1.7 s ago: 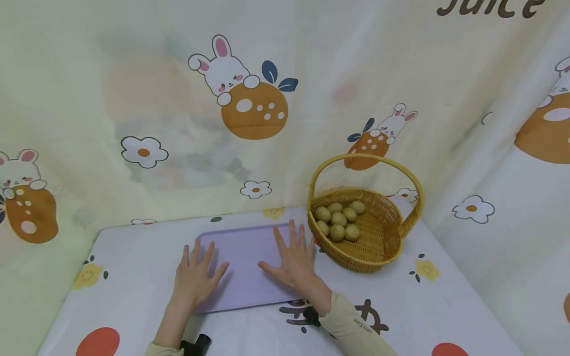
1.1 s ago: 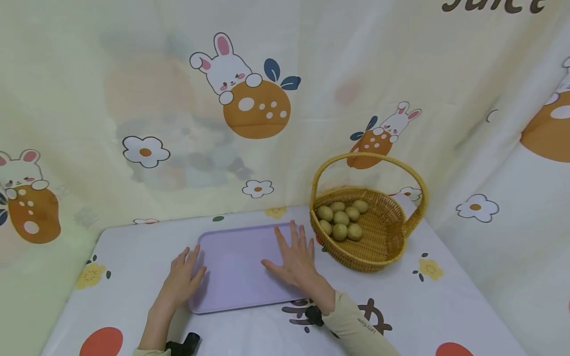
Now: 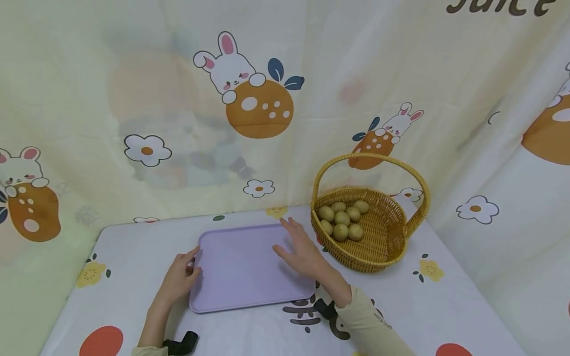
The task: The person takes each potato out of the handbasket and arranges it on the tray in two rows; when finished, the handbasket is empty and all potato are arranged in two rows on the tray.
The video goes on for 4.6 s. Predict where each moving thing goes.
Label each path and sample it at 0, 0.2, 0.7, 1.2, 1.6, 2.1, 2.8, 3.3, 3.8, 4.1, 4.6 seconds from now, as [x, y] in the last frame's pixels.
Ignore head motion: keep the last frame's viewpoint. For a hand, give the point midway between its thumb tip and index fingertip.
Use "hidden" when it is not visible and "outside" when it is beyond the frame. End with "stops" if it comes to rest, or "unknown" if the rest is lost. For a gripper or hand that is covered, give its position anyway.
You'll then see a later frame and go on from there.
small yellow potato: [355, 231] [355, 231] [355, 231] [355, 231] [355, 232] [354, 234] [353, 235] [346, 222] [307, 221] [275, 226] [236, 240]
right hand: [288, 230] [298, 224] [339, 212] [360, 218] [363, 225] [361, 229] [360, 229] [352, 217] [314, 216] [284, 221] [245, 237]

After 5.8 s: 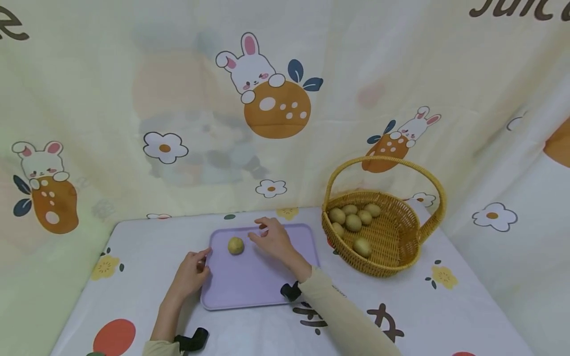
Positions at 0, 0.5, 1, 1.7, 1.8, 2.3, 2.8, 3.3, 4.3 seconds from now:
small yellow potato: [362, 246] [362, 246] [362, 246] [364, 246] [363, 246] [362, 245] [355, 232] [327, 224] [258, 247]
right hand: [262, 226] [313, 211] [372, 233] [368, 240] [366, 240] [368, 238] [362, 224] [336, 217] [269, 240]

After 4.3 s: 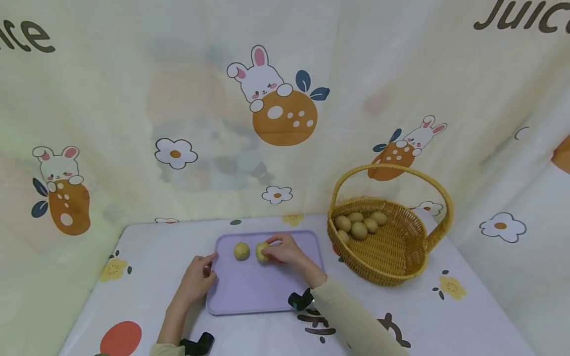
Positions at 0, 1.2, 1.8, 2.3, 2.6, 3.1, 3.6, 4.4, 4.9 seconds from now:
right hand: [274, 246] [267, 245] [269, 243] [268, 245] [271, 243] [298, 229] [339, 218] [352, 232] [353, 236]

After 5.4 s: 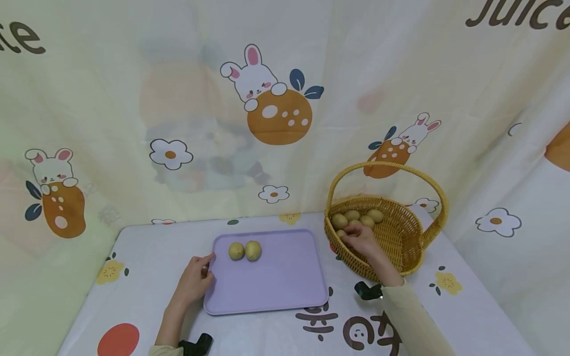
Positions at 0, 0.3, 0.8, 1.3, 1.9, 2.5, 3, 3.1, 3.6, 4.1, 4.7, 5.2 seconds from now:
small yellow potato: [341, 234] [343, 232] [344, 228] [337, 220] [311, 221] [283, 238] [271, 248] stops
right hand: [350, 234] [351, 231] [352, 221] [347, 214] [323, 216] [293, 232] [280, 242] stops

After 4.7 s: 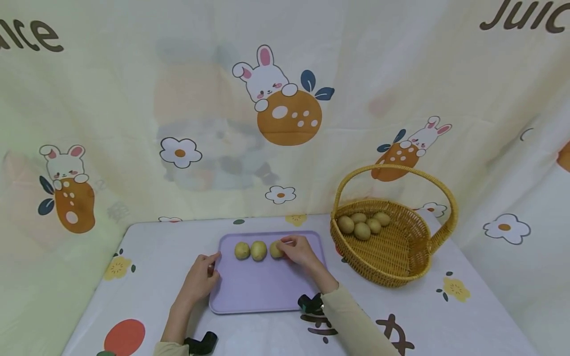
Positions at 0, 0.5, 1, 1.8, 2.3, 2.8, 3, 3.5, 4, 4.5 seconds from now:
right hand: [288, 241] [286, 244] [287, 243] [288, 243] [301, 236] [330, 214] [343, 210] [358, 213] [354, 223] [352, 223]

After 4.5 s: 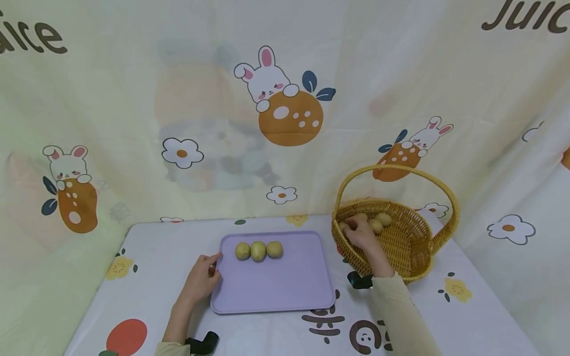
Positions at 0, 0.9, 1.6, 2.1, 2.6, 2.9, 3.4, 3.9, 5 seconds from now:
small yellow potato: [345, 228] [346, 225] [343, 219] [318, 231] [303, 241] [299, 242] [292, 248] stops
right hand: [353, 223] [357, 218] [355, 212] [329, 223] [313, 234] [309, 235] [303, 243] [304, 243] [311, 240]

